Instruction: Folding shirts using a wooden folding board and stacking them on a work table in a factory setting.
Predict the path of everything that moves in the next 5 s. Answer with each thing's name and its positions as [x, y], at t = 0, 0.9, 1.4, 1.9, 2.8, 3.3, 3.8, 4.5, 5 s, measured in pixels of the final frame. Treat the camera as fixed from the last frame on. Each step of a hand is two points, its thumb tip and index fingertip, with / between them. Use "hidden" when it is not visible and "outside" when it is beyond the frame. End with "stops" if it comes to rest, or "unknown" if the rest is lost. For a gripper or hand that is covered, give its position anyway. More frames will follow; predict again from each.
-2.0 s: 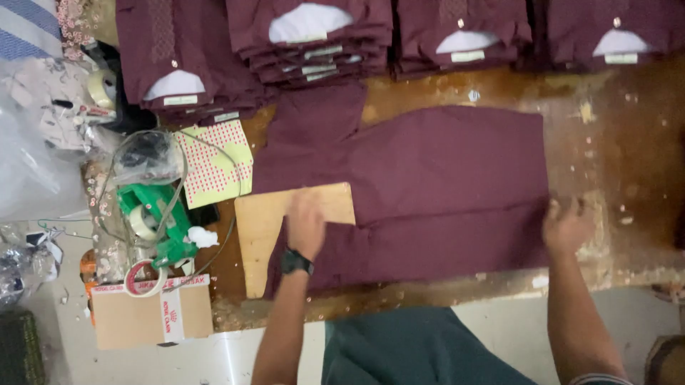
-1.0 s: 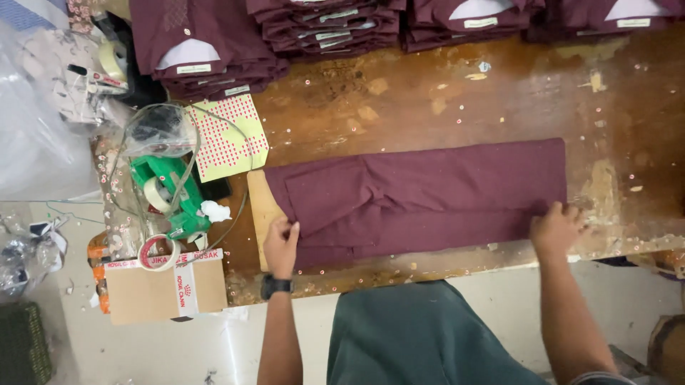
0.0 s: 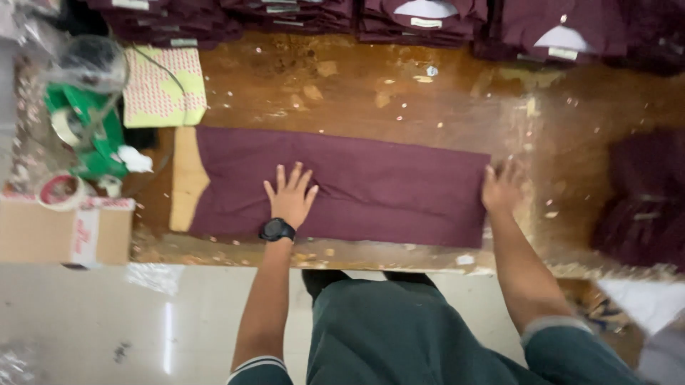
wooden folding board: [187, 180] [187, 180] [187, 180] [187, 180] [323, 211] [342, 206] [406, 149] [388, 125] [388, 125]
maroon shirt: [340, 187] [299, 173] [299, 179] [264, 175] [277, 181] [268, 183] [272, 179] [308, 176] outside
left hand: [316, 188]/[310, 173] [372, 229]/[365, 225] [370, 236]/[345, 224] [189, 217]/[200, 226] [292, 265]/[281, 253] [281, 258]/[269, 257] [276, 242]/[275, 247] [269, 199]/[268, 176] outside
right hand: [491, 168]/[510, 158] [395, 156]/[387, 135] [391, 190]/[388, 190] [183, 175]/[179, 172] [332, 151]/[318, 145] [348, 212]/[348, 215] [456, 161]/[460, 155] [323, 156]/[324, 154] outside

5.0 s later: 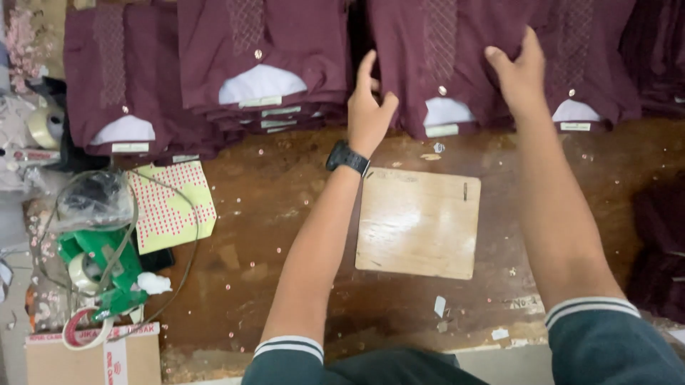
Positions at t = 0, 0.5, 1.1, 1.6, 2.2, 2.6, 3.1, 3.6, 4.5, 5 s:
maroon shirt: [441, 59] [424, 62] stops
maroon shirt: hidden hidden outside outside outside outside outside outside [338, 257] [339, 259]
left hand: [388, 95]/[372, 52] [354, 289]/[353, 272] outside outside outside outside outside outside [269, 256]/[257, 240] [357, 262]/[348, 240]
right hand: [491, 49]/[505, 30] [402, 282]/[408, 268] outside outside outside outside outside [488, 232]/[499, 234] [462, 237]/[470, 229] [458, 222]/[470, 211]

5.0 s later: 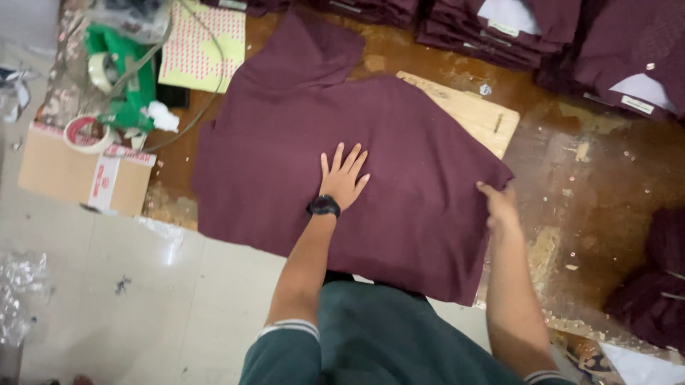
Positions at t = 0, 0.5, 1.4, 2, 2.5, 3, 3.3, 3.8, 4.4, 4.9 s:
wooden folding board: [476, 115] [392, 134] [243, 168] [197, 160] stops
maroon shirt: [348, 176] [341, 183] [341, 183] [347, 208] [358, 175] [362, 178] [358, 166] [360, 157] [374, 166] [355, 192]
left hand: [367, 177]/[366, 153] [295, 191]/[293, 177] [158, 204]/[153, 194] [197, 287]/[202, 277] [210, 169]/[200, 152] [281, 206]/[287, 187] [276, 156]/[276, 143] [297, 68]/[296, 49] [269, 44]/[251, 48] [214, 174]/[214, 171]

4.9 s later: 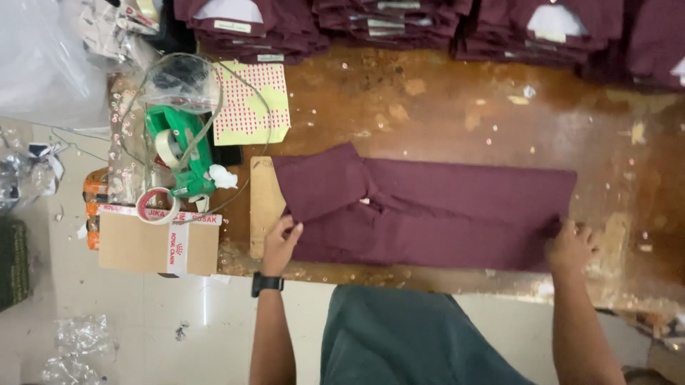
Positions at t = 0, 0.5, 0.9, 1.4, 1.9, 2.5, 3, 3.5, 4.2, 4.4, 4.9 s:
maroon shirt: [423, 212] [418, 215] [419, 216] [407, 212] [403, 219] [406, 211] [395, 210] [370, 214] [379, 220] stops
left hand: [299, 224]/[294, 220] [365, 210]/[359, 189] [383, 229]/[379, 209] [508, 233]/[517, 216] [551, 293]/[551, 261] [541, 287]/[557, 264] [532, 281]/[537, 261] [430, 265]/[422, 260] [465, 284]/[448, 276] [477, 282]/[461, 268] [495, 295]/[468, 274]
right hand: [555, 239]/[562, 224] [434, 247]/[434, 230] [487, 232]/[494, 211] [594, 233]/[598, 227] [558, 205]/[558, 190] [558, 209]/[558, 191] [535, 199]/[529, 183] [502, 250]/[485, 243] [493, 244]/[478, 233] [491, 211]/[480, 189] [510, 242]/[492, 237]

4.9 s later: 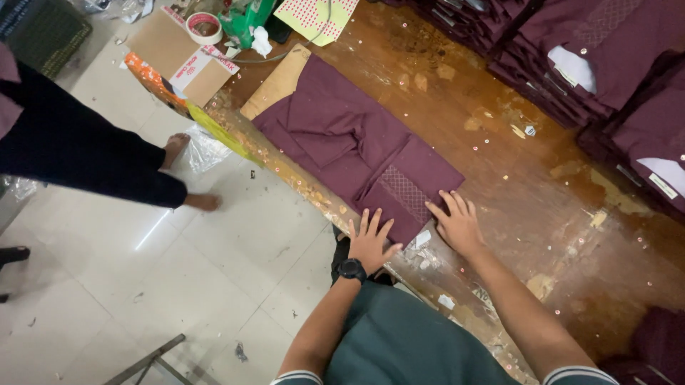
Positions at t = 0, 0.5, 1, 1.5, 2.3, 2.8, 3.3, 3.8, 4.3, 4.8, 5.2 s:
wooden folding board: [276, 82] [276, 82] [276, 82] [345, 159] [413, 205] [461, 174] stops
maroon shirt: [355, 148] [325, 114] [303, 91] [300, 96] [327, 123] [321, 119] [330, 12] outside outside hidden hidden
left hand: [401, 246]/[391, 220] [341, 180]/[340, 194] [264, 128]/[259, 136] [283, 171]/[285, 163] [311, 178]/[306, 177] [303, 171]/[298, 174] [293, 41]/[309, 22] outside [276, 63]/[279, 56] outside outside
right hand: [441, 220]/[430, 202] [348, 122]/[354, 120] [313, 61]/[322, 47] [374, 97]/[363, 91] [441, 246]/[436, 252] [392, 134]/[403, 126] [362, 34]/[369, 41] outside [423, 18]/[425, 13] [162, 267]/[157, 262] outside

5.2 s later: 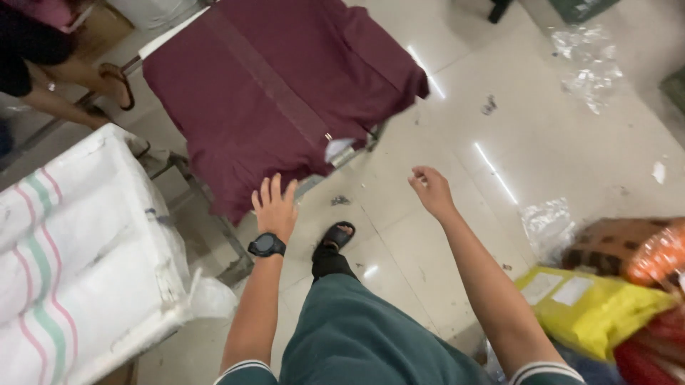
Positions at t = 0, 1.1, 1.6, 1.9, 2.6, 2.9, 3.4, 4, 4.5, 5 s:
maroon shirt: [278, 91] [638, 329] outside outside outside outside outside outside outside outside
left hand: [291, 208]/[293, 185] [613, 249]/[614, 255] outside outside outside outside outside outside outside outside
right hand: [412, 180]/[416, 172] outside outside outside outside outside outside outside outside outside

